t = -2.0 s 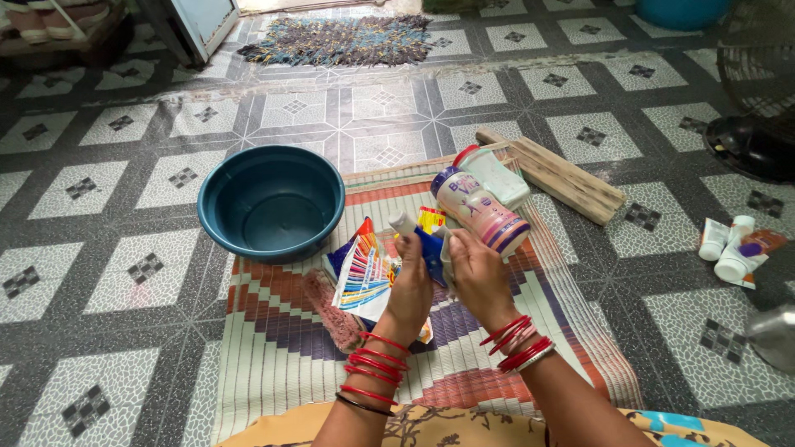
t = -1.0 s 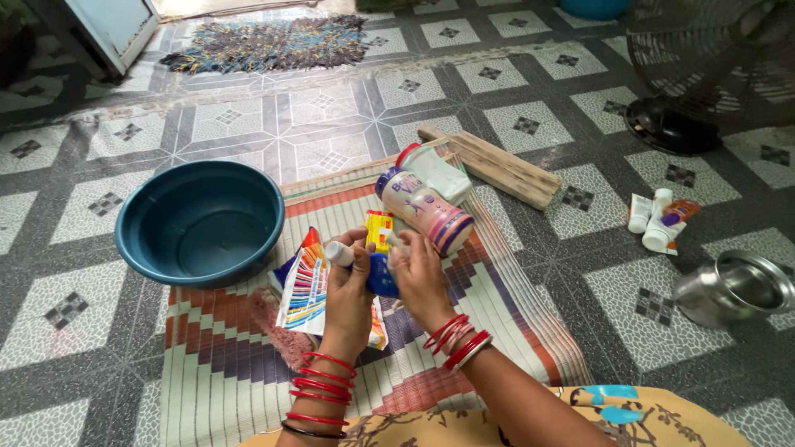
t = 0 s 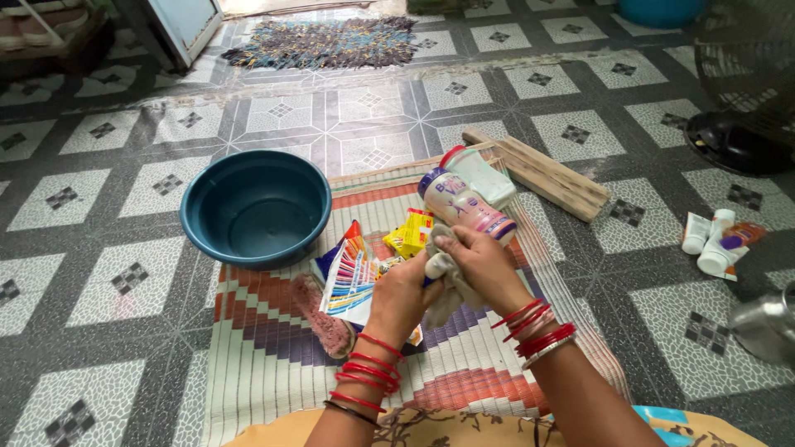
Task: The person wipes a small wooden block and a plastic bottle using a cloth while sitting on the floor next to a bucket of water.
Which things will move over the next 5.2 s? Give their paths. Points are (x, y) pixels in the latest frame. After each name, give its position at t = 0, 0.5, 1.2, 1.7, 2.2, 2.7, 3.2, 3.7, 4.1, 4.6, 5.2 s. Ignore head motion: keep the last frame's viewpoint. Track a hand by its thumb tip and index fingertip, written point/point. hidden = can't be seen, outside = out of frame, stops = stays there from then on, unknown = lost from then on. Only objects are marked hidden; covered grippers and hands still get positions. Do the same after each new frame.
small blue plastic bottle with white cap: (431, 274) (412, 263) (374, 245) (419, 280) (383, 260) (400, 252) (414, 249) (400, 257) (421, 260) (416, 258) (408, 248)
grey-beige wiping cloth: (447, 276) (460, 244) (401, 268) (434, 245) (410, 258) (420, 253) (441, 256) (446, 249) (447, 280) (442, 297) (432, 264)
left hand: (445, 279)/(434, 262) (429, 245)/(424, 239) (374, 236)/(389, 223) (420, 249)/(415, 233) (388, 235)/(383, 239) (386, 234)/(388, 235) (404, 233)/(404, 224) (396, 237)/(397, 233) (415, 248)/(418, 233) (405, 244)/(412, 222) (422, 246)/(415, 223)
right hand: (436, 236)/(428, 240) (469, 215)/(456, 216) (398, 286)/(399, 242) (424, 268)/(422, 238) (419, 279)/(414, 233) (425, 275)/(427, 230) (443, 246)/(432, 237) (431, 248)/(439, 237) (448, 239)/(433, 239) (447, 245)/(428, 251) (433, 240)/(427, 222)

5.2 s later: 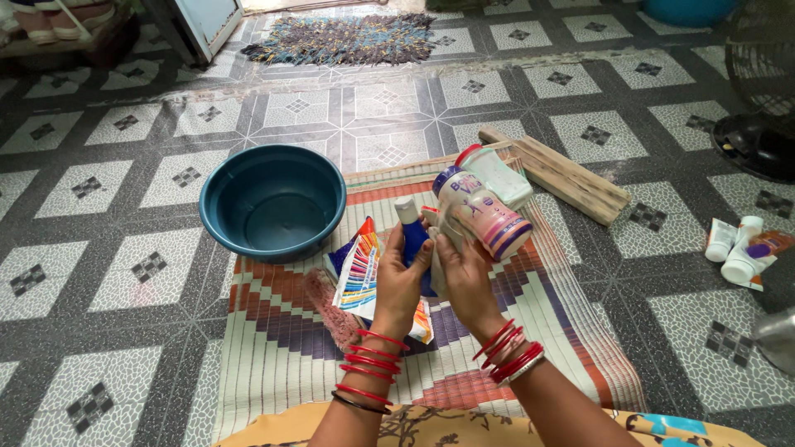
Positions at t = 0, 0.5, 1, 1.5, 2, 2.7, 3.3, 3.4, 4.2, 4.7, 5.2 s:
small blue plastic bottle with white cap: (416, 245) (416, 259) (408, 256) (412, 258) (433, 270) (420, 267) (419, 266) (417, 263) (409, 271) (403, 287) (411, 277)
grey-beige wiping cloth: (440, 261) (452, 247) (445, 242) (450, 246) (446, 245) (445, 275) (453, 279) (455, 240) (450, 258) (430, 292) (439, 287)
left hand: (430, 243)/(423, 219) (430, 243)/(424, 242) (400, 232)/(410, 219) (397, 232)/(406, 217) (445, 271)/(439, 251) (423, 252)/(410, 218) (405, 234)/(416, 224) (400, 232)/(407, 236) (410, 249)/(406, 221) (415, 275)/(422, 235) (413, 253)/(415, 230)
right hand: (441, 236)/(435, 219) (444, 242)/(445, 238) (431, 251)/(431, 232) (442, 248)/(442, 239) (443, 239)/(440, 223) (449, 246)/(441, 239) (444, 253)/(434, 245) (438, 263)/(438, 242) (435, 257)/(427, 246) (428, 262)/(409, 264) (433, 255)/(417, 257)

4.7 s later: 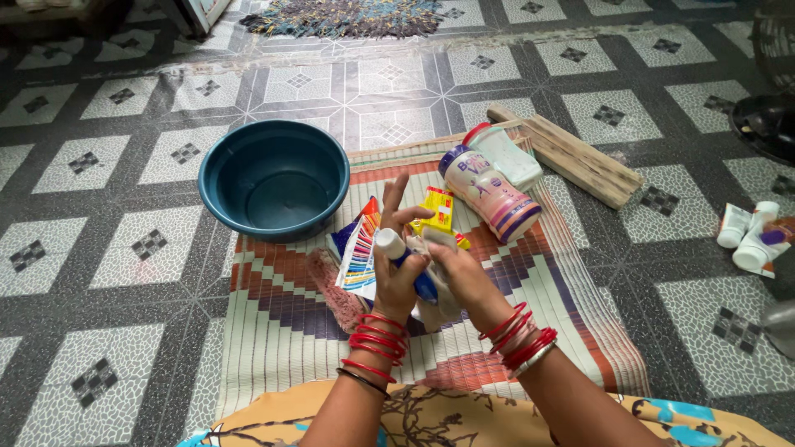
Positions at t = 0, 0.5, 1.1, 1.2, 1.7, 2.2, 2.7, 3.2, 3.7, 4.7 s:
small blue plastic bottle with white cap: (411, 268) (419, 258) (435, 243) (432, 242) (430, 242) (418, 257) (416, 263) (434, 252) (424, 248) (403, 241)
grey-beige wiping cloth: (436, 273) (446, 269) (470, 229) (462, 221) (470, 244) (445, 238) (441, 242) (475, 214) (437, 225) (433, 237)
left hand: (423, 256)/(432, 215) (422, 233)/(424, 209) (416, 219)/(429, 188) (415, 218)/(427, 189) (446, 231)/(423, 204) (432, 253)/(421, 191) (431, 267)/(436, 201) (451, 253)/(447, 221) (449, 267)/(440, 263) (420, 214)/(406, 182)
right hand: (436, 244)/(415, 245) (441, 236)/(424, 238) (463, 219)/(468, 201) (453, 223)/(464, 199) (476, 219)/(460, 220) (443, 231)/(439, 208) (437, 239)/(423, 227) (475, 202)/(476, 184) (433, 233)/(442, 212) (436, 227)/(416, 219)

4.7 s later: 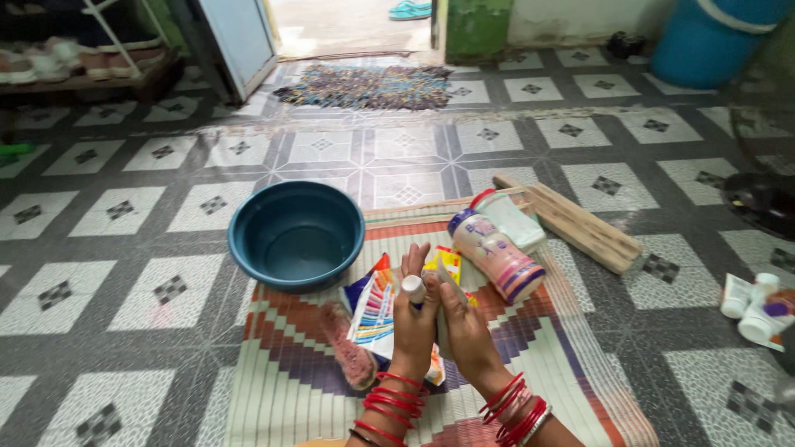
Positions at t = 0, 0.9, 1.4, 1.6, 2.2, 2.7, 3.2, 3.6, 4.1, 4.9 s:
small blue plastic bottle with white cap: (416, 302) (437, 311) (415, 301) (440, 316) (427, 305) (434, 319) (436, 317) (431, 307) (432, 301) (448, 300)
grey-beige wiping cloth: (445, 298) (467, 314) (449, 309) (468, 299) (464, 308) (466, 308) (454, 352) (469, 319) (470, 306) (485, 346)
left hand: (433, 276)/(420, 246) (453, 304)/(459, 270) (439, 288)/(441, 263) (451, 294)/(456, 266) (412, 280)/(418, 285) (426, 306)/(418, 321) (421, 290)/(421, 301) (439, 283)/(436, 274) (416, 277)/(426, 249) (448, 308)/(450, 276)
right hand: (448, 289)/(429, 280) (466, 290)/(459, 283) (443, 309)/(442, 294) (457, 291)/(446, 287) (478, 280)/(456, 284) (461, 295)/(458, 280) (459, 293)/(444, 296) (473, 282)/(462, 289) (465, 290)/(463, 291) (479, 290)/(464, 294)

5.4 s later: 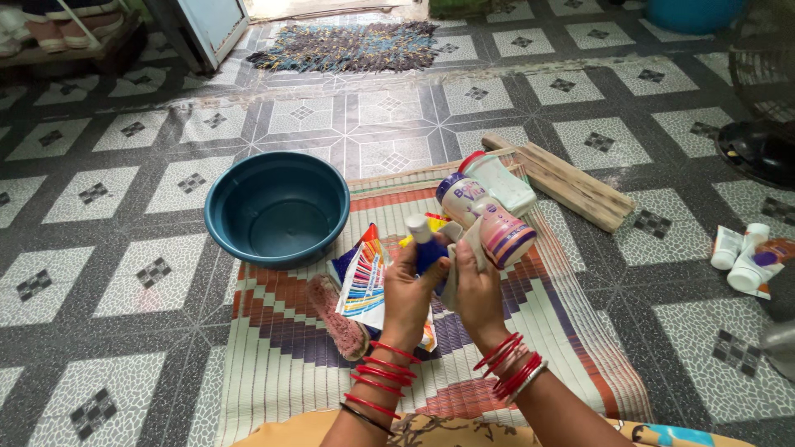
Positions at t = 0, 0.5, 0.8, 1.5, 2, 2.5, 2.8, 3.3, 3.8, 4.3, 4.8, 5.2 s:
small blue plastic bottle with white cap: (429, 252) (418, 258) (428, 260) (432, 247) (437, 249) (435, 261) (420, 276) (408, 285) (408, 284) (405, 283) (443, 302) (440, 299)
grey-beige wiping cloth: (461, 256) (453, 253) (462, 256) (442, 253) (452, 258) (453, 315) (443, 264) (429, 270) (429, 275) (461, 310) (474, 291) (449, 273)
left hand: (448, 260)/(441, 238) (439, 253)/(430, 244) (428, 251)/(426, 239) (434, 259)/(433, 237) (441, 258)/(441, 238) (415, 246)/(431, 230) (420, 247)/(423, 244) (416, 265)/(416, 275) (414, 262)/(422, 256) (414, 251)/(421, 252) (478, 313)/(461, 298) (464, 306)/(452, 293)
right hand: (464, 247)/(448, 241) (457, 251)/(440, 248) (460, 250)/(456, 244) (453, 255)/(457, 235) (461, 255)/(460, 247) (465, 252)/(447, 263) (433, 261)/(433, 256) (424, 272)/(428, 251) (428, 275)/(421, 263) (453, 261)/(447, 266) (456, 247)/(447, 253) (450, 258)/(443, 257)

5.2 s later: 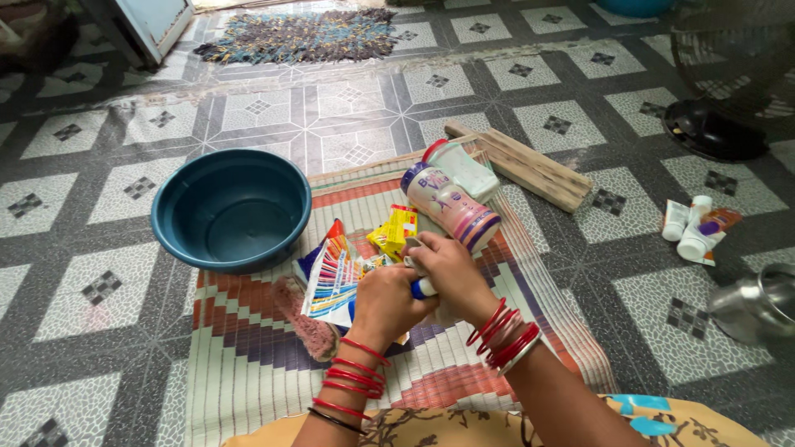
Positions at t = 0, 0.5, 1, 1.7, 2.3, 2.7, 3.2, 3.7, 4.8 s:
small blue plastic bottle with white cap: (409, 292) (375, 275) (369, 279) (383, 273) (294, 258) (219, 239) (185, 226) (219, 225) (277, 247)
grey-beige wiping cloth: (420, 263) (383, 283) (395, 298) (411, 316) (429, 315) stops
left hand: (434, 297)/(421, 285) (368, 239)/(376, 219) (358, 243)/(377, 227) (395, 244)/(390, 254) (286, 225)/(294, 239) (201, 220)/(203, 219) (197, 212)/(184, 214) (239, 209)/(222, 211) (248, 214)/(239, 202)
right hand: (416, 250)/(410, 250) (394, 253)/(377, 238) (387, 262)/(370, 258) (401, 260)/(390, 266) (399, 296)/(402, 283) (314, 260)/(301, 244) (278, 244)/(271, 240) (284, 234)/(275, 226) (366, 226)/(361, 216)

